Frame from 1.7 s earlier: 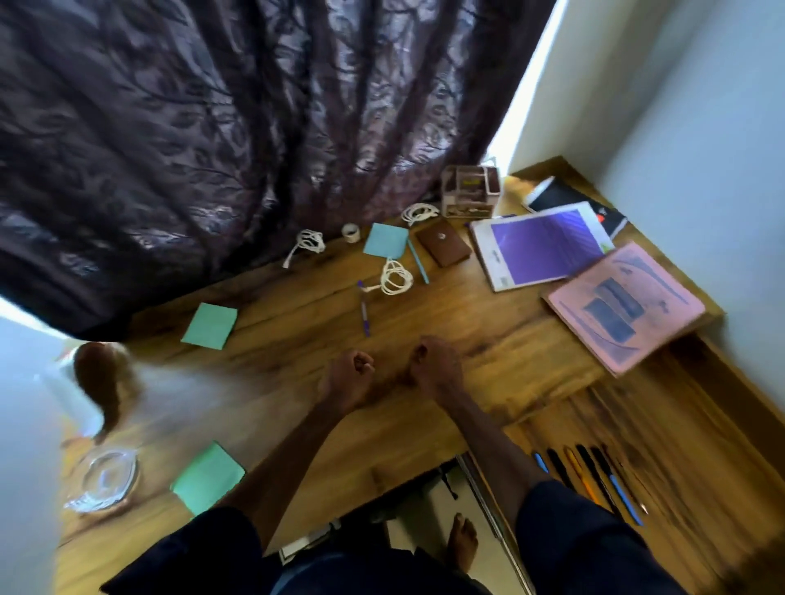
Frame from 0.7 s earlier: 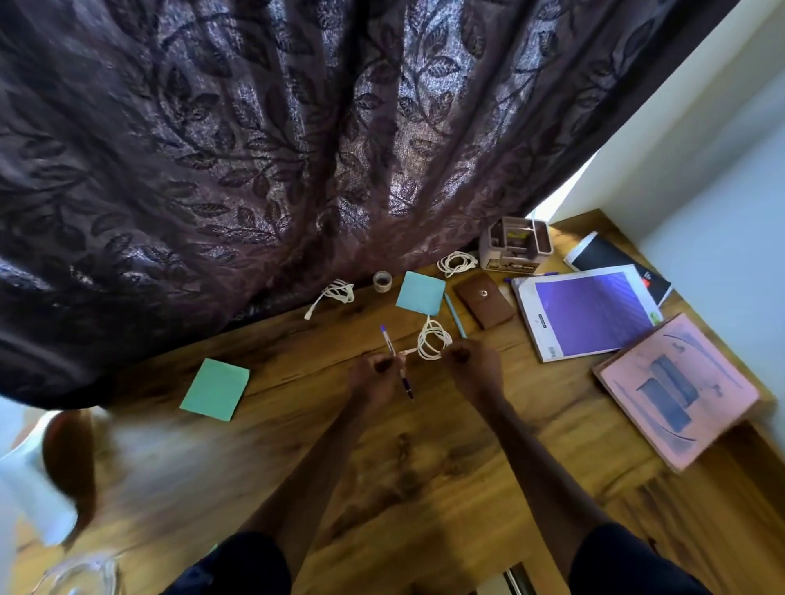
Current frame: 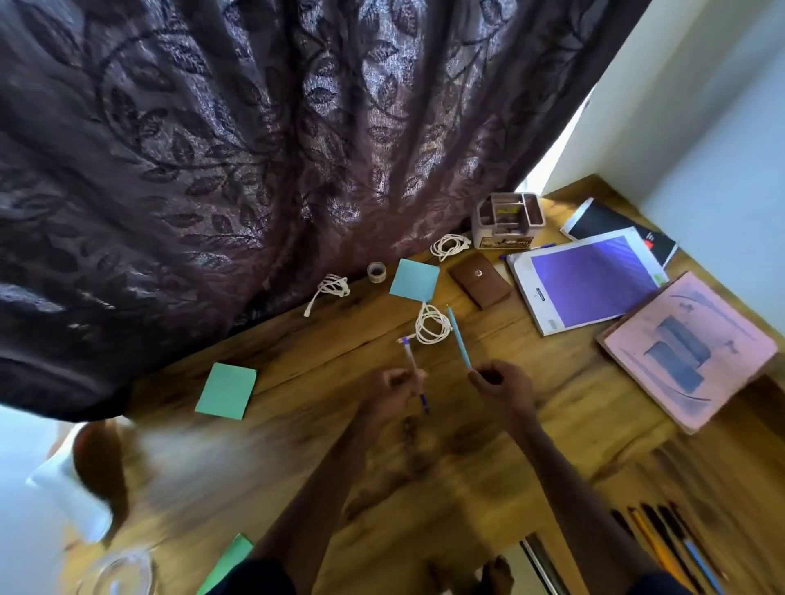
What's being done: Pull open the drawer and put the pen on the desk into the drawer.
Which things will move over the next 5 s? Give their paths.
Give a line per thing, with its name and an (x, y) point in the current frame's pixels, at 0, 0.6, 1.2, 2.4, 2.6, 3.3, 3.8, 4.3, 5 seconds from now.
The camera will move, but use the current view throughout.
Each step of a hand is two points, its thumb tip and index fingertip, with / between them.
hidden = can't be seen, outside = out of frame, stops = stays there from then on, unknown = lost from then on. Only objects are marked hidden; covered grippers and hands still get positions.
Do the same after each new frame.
clear pen with blue cap: (415, 373) (583, 477) (724, 593) outside outside outside outside outside hidden
teal pen: (460, 340) (577, 497) outside outside stops
left hand: (420, 372)/(424, 376) (593, 482)/(591, 480) outside outside outside outside outside outside (592, 381)/(595, 381)
right hand: (467, 373)/(473, 380) (587, 506)/(584, 508) outside outside outside outside outside outside (668, 389)/(664, 387)

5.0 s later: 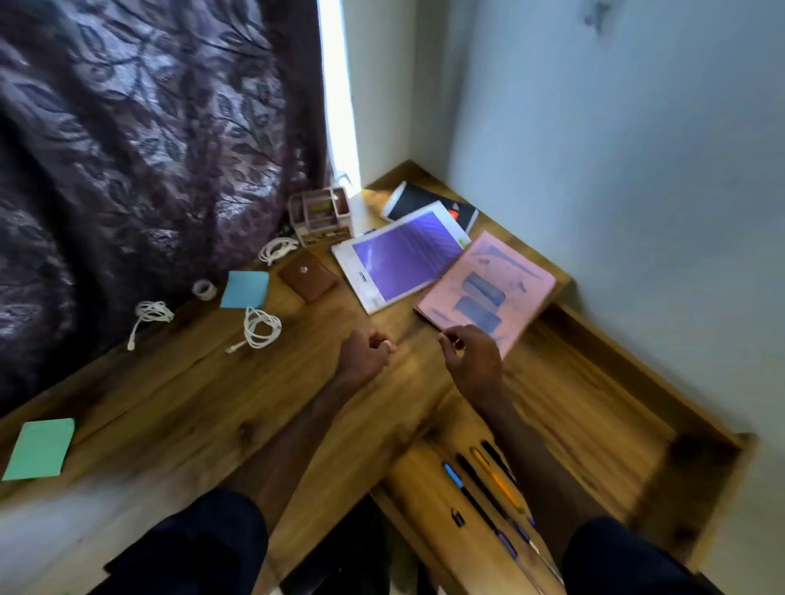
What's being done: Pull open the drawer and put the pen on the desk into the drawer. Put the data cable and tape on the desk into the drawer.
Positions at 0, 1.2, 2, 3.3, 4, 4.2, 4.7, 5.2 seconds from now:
blue ballpoint pen: hidden (353, 243) (367, 265) (559, 466) (534, 451) (539, 452) (544, 472) (544, 472)
left hand: (387, 346)/(392, 346) (346, 327)/(341, 297) (347, 324)/(345, 304) (481, 448)/(480, 437) (474, 445)/(479, 443) (471, 450)/(476, 449) (423, 486)/(430, 480) (232, 548)/(240, 532)
right hand: (443, 337)/(444, 336) (360, 230)/(359, 232) (388, 268)/(387, 270) (594, 486)/(580, 476) (559, 462)/(550, 455) (557, 461)/(554, 450) (490, 462)/(486, 453) (258, 512)/(253, 503)

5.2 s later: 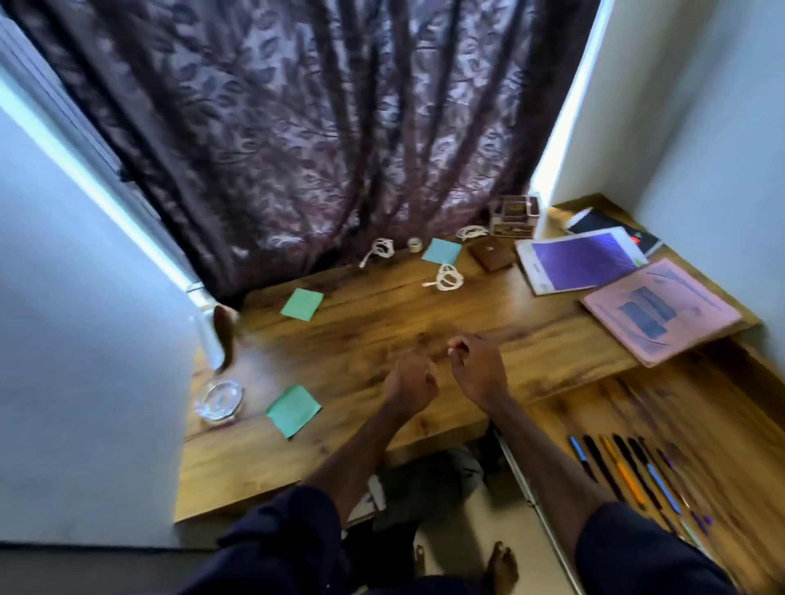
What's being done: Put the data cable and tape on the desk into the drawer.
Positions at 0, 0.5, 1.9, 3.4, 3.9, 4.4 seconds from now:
coiled white data cable: (448, 278) (448, 278) (448, 275) (444, 284) (446, 295) (450, 308)
small coiled white data cable: (381, 249) (381, 249) (381, 249) (375, 264) (392, 280) (400, 296)
left hand: (431, 369)/(433, 368) (367, 385)/(369, 380) (410, 287)/(409, 286) (386, 270)/(396, 257) (386, 280)/(374, 274) (395, 292)/(391, 297)
right hand: (455, 352)/(452, 347) (400, 373)/(400, 366) (449, 279)/(455, 267) (446, 294)/(442, 278) (455, 284)/(460, 282) (458, 298)/(462, 294)

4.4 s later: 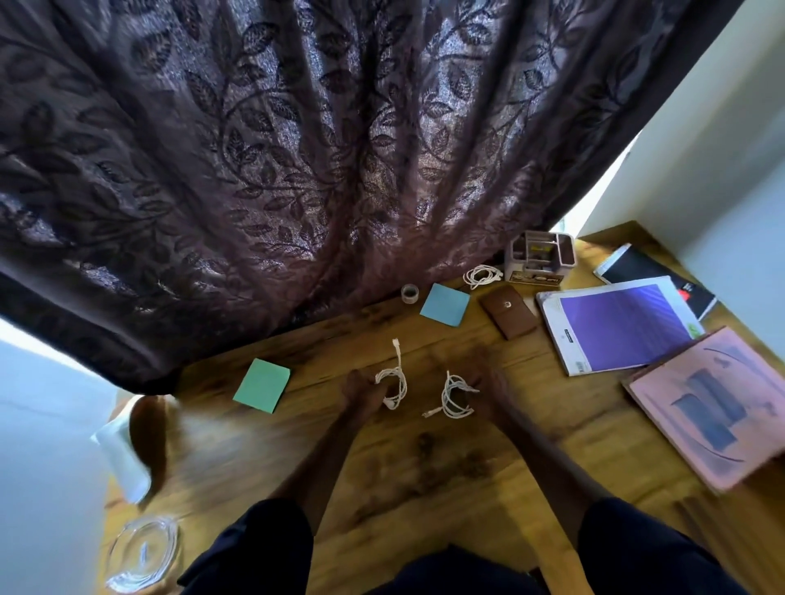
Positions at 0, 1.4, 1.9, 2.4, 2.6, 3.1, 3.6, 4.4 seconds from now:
coiled white data cable: (456, 397) outside outside (784, 485) (775, 485) (767, 488) stops
small coiled white data cable: (391, 385) outside (719, 539) (712, 499) (715, 499) stops
left hand: (386, 385)/(380, 387) outside/(697, 586) unknown
right hand: (470, 395)/(475, 384) outside outside outside (784, 501)/outside (780, 537)/(783, 520) (667, 443)/(661, 425) (522, 364)/(518, 358)

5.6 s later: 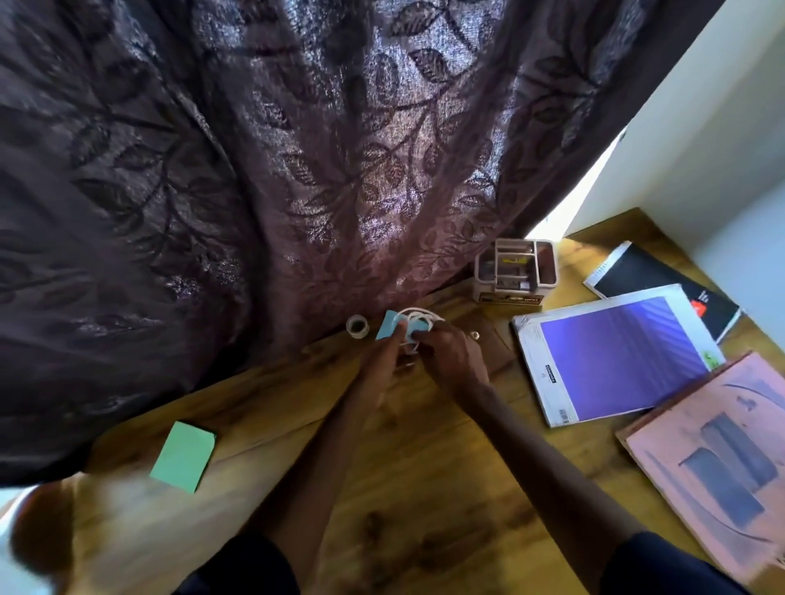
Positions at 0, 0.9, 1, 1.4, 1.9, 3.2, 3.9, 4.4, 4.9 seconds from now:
thick coil of white cable: (417, 326) (327, 361) (326, 363) (385, 388) (548, 478) outside outside outside outside
small roll of clear tape: (357, 326) (361, 339) (365, 343) (445, 383) (625, 519) outside outside outside outside
left hand: (408, 322)/(417, 337) (330, 362)/(333, 362) (330, 363)/(333, 363) (387, 397)/(387, 396) (557, 499)/(556, 495) outside outside outside outside
right hand: (421, 350)/(407, 333) (361, 342)/(355, 338) (366, 348)/(359, 346) (442, 403)/(442, 397) (620, 549)/(631, 546) outside outside outside outside

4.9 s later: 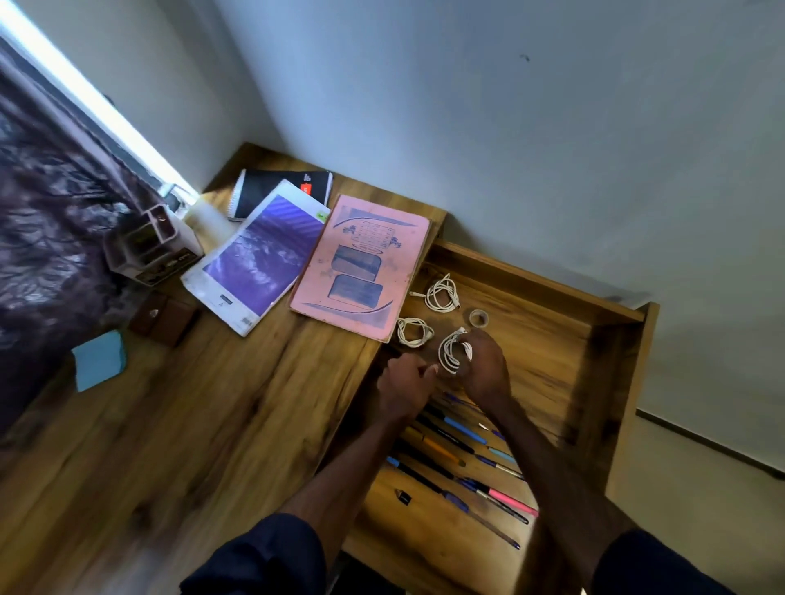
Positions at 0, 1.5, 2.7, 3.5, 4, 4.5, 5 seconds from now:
brown leather wallet: (163, 319) (163, 319) (167, 347) (339, 390) (477, 382) (514, 391) (505, 384)
left hand: (436, 365)/(425, 368) (112, 450)/(121, 444) (155, 412)/(150, 374) (303, 411)/(304, 405) (399, 406)/(401, 401) (437, 394)/(441, 397) (421, 394)/(424, 393)
right hand: (463, 356)/(460, 344) (169, 427)/(166, 417) (151, 365)/(170, 327) (340, 417)/(351, 404) (489, 411)/(491, 407) (530, 412)/(534, 405) (528, 400)/(526, 411)

